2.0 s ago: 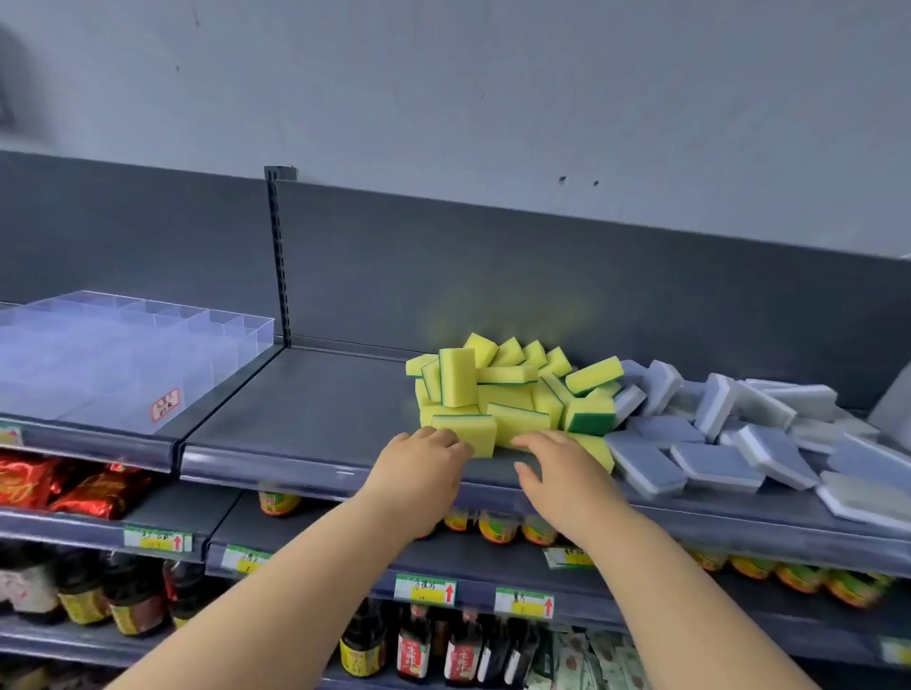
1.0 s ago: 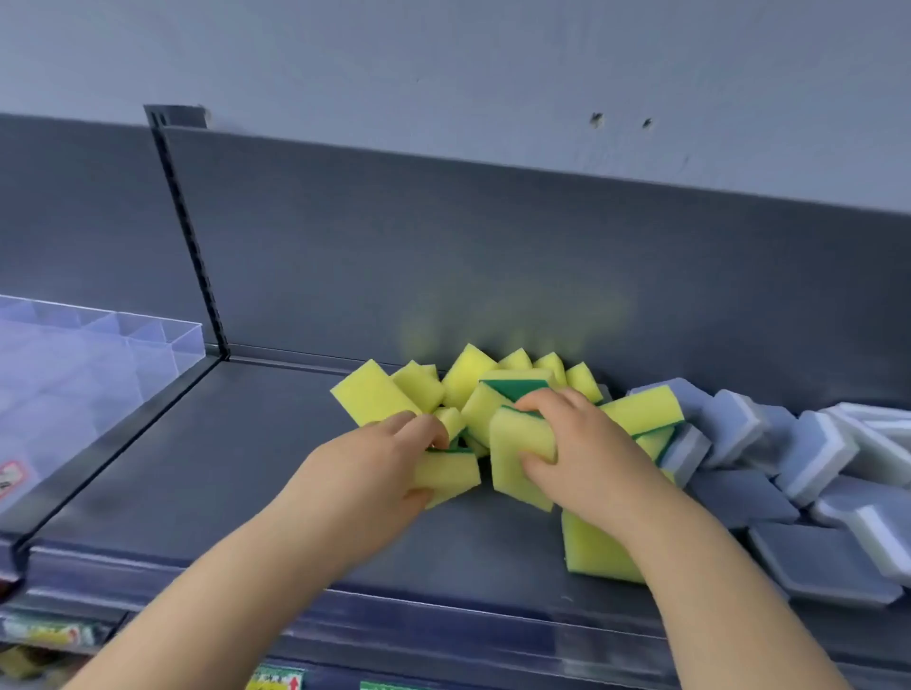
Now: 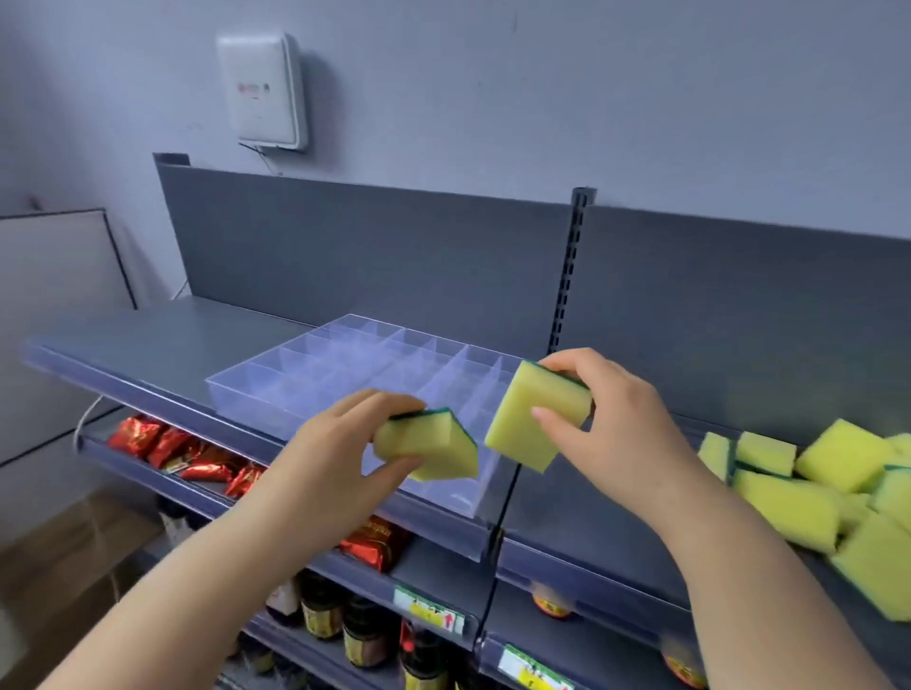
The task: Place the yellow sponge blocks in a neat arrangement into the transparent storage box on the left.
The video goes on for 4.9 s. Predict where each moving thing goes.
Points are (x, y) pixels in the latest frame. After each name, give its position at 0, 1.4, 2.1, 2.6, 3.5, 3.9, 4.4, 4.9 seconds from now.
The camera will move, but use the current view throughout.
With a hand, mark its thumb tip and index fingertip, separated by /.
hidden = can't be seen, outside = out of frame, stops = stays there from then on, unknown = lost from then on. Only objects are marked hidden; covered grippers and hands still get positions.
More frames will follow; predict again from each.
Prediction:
yellow sponge with green pad: (427, 444) (280, 268) (290, 266) (318, 283) (332, 300) (338, 314) (328, 314) (241, 282)
yellow sponge with green pad: (537, 414) (345, 287) (345, 302) (339, 324) (354, 307) stops
left hand: (417, 462)/(434, 408) (277, 269)/(288, 250) (285, 263)/(294, 245) (309, 282)/(319, 264) (330, 289)/(346, 280) (339, 300)/(353, 304) (333, 301)/(346, 301) (240, 304)/(273, 290)
right hand: (536, 407)/(533, 368) (348, 282)/(354, 268) (345, 295)/(351, 283) (363, 303)/(356, 300) (377, 293)/(359, 298) (376, 293)/(362, 296) (367, 300)/(352, 301) (261, 308)/(282, 294)

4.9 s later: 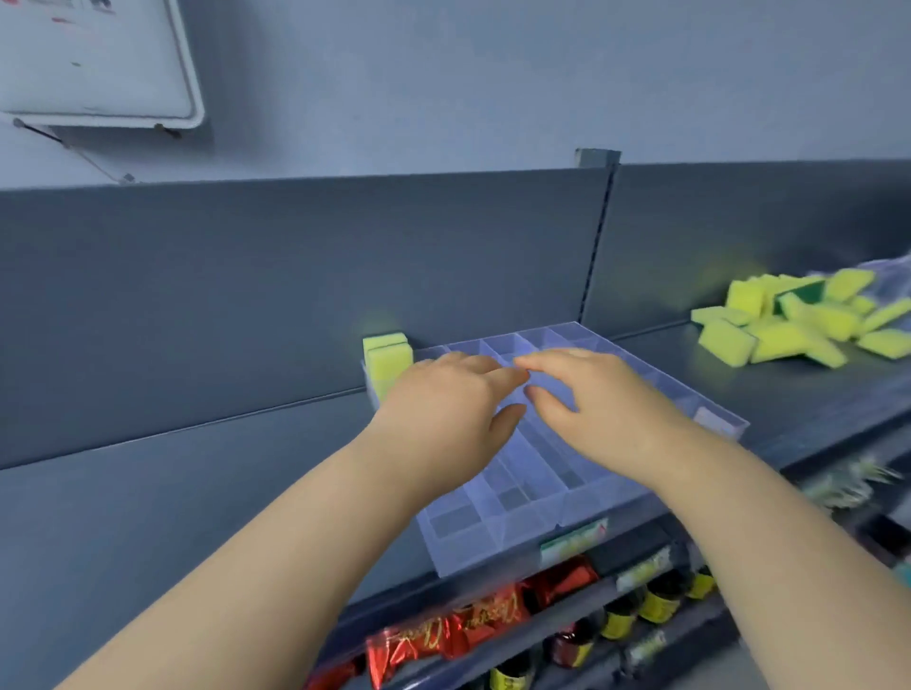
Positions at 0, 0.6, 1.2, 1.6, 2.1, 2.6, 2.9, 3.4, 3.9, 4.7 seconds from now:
yellow sponge with green pad: hidden (894, 315) (894, 315) (894, 315) (896, 313) outside (910, 284) (897, 281) (879, 273) outside
yellow sponge with green pad: hidden (836, 319) (836, 319) (836, 319) (836, 319) (829, 307) (836, 303) (855, 298) (859, 280) outside
left hand: (529, 390)/(541, 349) outside/(904, 558) outside outside (879, 339)/(873, 320) (869, 316)/(851, 308) (871, 309)/(859, 305) (883, 299)/(868, 284) (887, 270)/(868, 256) outside
right hand: (525, 383)/(504, 353) outside outside outside outside/(894, 291) outside outside outside/(905, 249) (902, 283)/(886, 256) outside

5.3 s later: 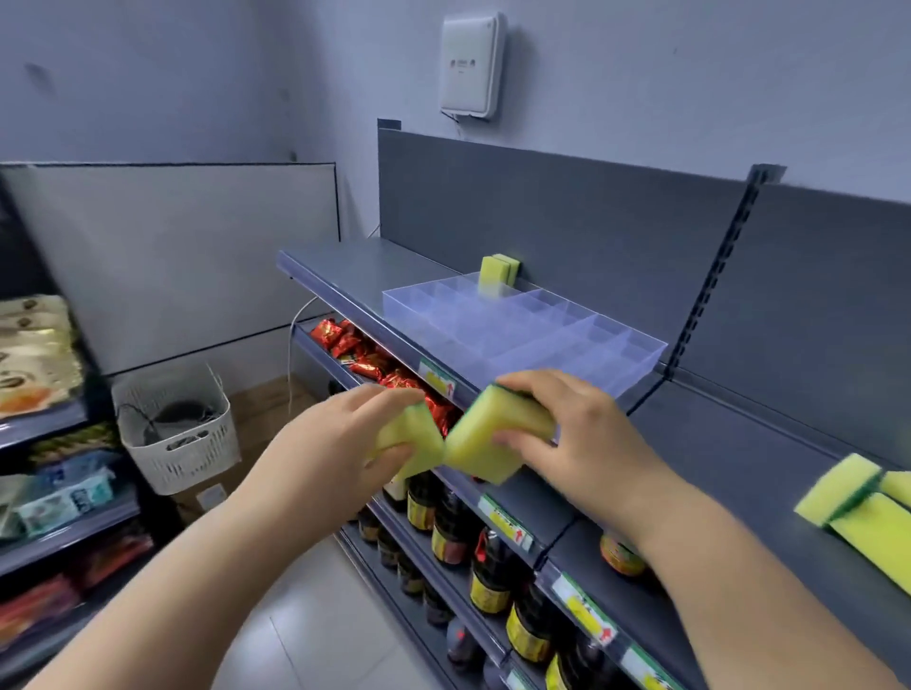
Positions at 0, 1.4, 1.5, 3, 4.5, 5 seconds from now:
yellow sponge with green pad: (495, 431) (473, 230) (472, 235) (475, 279) (487, 261) (463, 247)
yellow sponge with green pad: (410, 440) (423, 221) (422, 221) (449, 232) (464, 271) (436, 251)
left hand: (411, 453)/(425, 397) (415, 228)/(417, 207) (415, 226)/(416, 206) (447, 232)/(459, 215) (474, 258)/(479, 264) (453, 242)/(472, 240)
right hand: (492, 429)/(487, 379) (482, 229)/(486, 213) (481, 234)/(487, 219) (504, 255)/(494, 252) (500, 260)/(491, 253) (462, 246)/(468, 249)

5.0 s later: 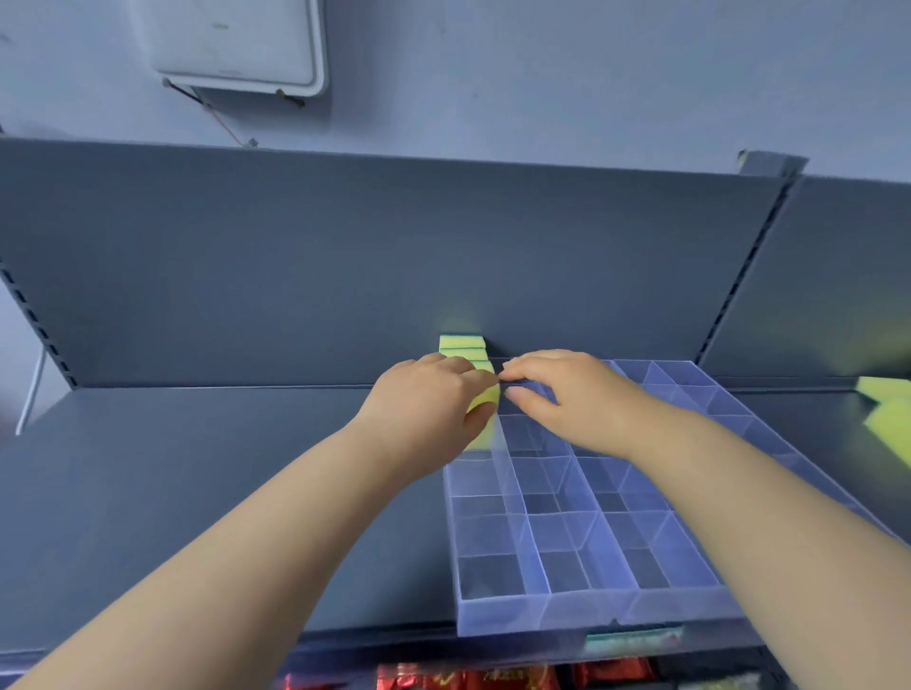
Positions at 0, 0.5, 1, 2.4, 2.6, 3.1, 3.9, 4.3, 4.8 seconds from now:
left hand: (499, 389)/(507, 361) (713, 673)/(733, 620) outside outside outside outside outside outside outside
right hand: (508, 384)/(494, 376) (761, 652)/(752, 583) outside outside outside outside outside outside outside

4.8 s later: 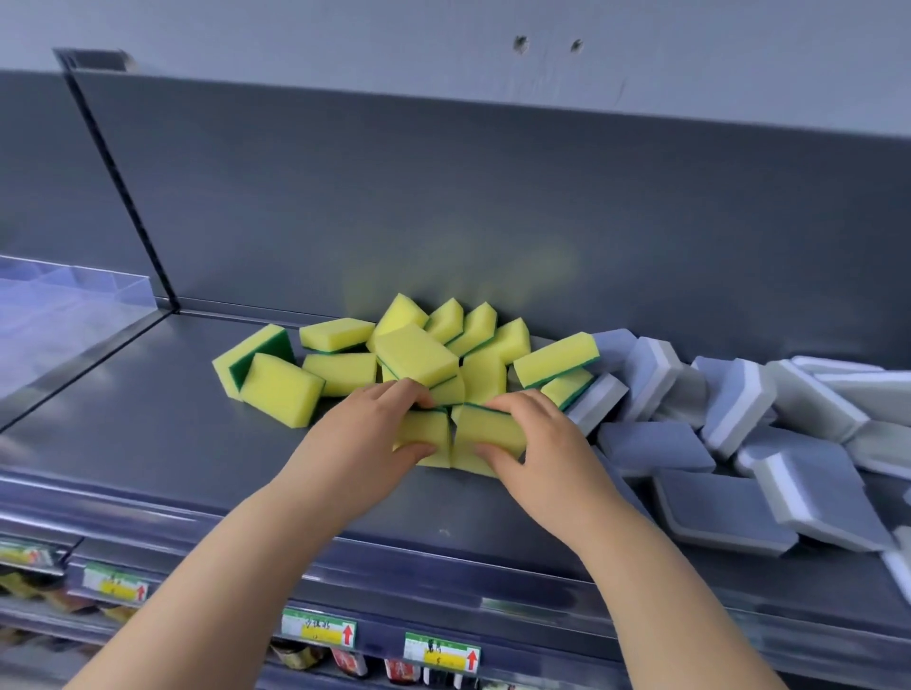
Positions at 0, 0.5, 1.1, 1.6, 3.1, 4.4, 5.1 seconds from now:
yellow sponge with green pad: (487, 438) (192, 400) outside outside outside outside outside
yellow sponge with green pad: (423, 437) (135, 396) outside outside outside outside outside
left hand: (441, 433)/(435, 389) (176, 421)/(166, 374) outside outside outside outside outside
right hand: (471, 437)/(476, 395) (237, 404)/(245, 358) outside outside outside outside outside

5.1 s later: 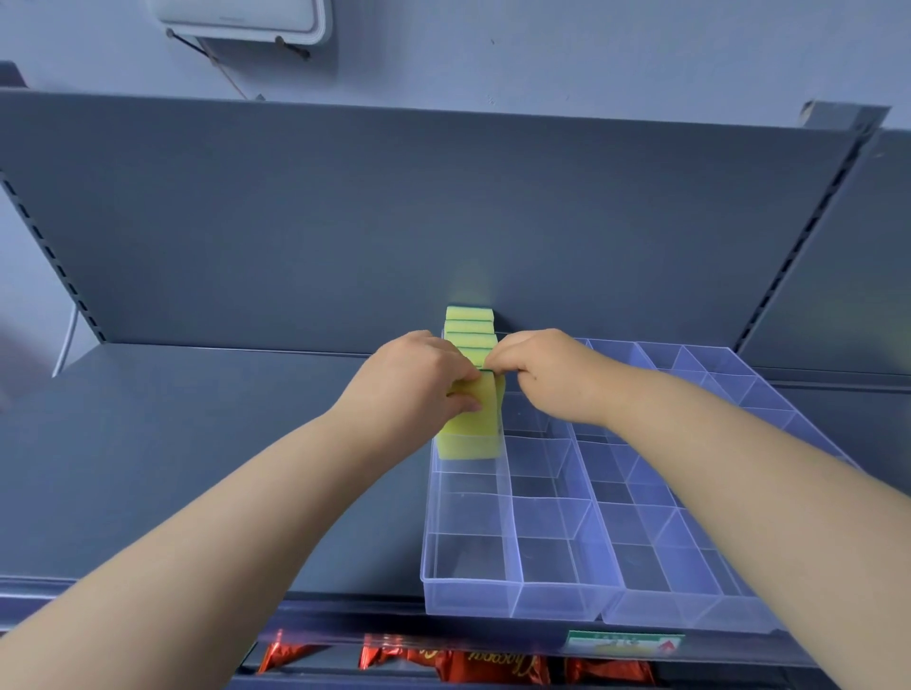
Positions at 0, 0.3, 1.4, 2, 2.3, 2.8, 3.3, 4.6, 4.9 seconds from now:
yellow sponge with green pad: (497, 381) (476, 378) (570, 428) hidden hidden hidden hidden hidden hidden
yellow sponge with green pad: (470, 418) (471, 431) (557, 482) hidden hidden hidden hidden hidden hidden
left hand: (481, 395)/(479, 375) (469, 408)/(451, 425) outside/(880, 560) outside outside outside outside outside outside
right hand: (537, 367)/(491, 375) (529, 366)/(478, 369) outside outside outside outside outside outside outside

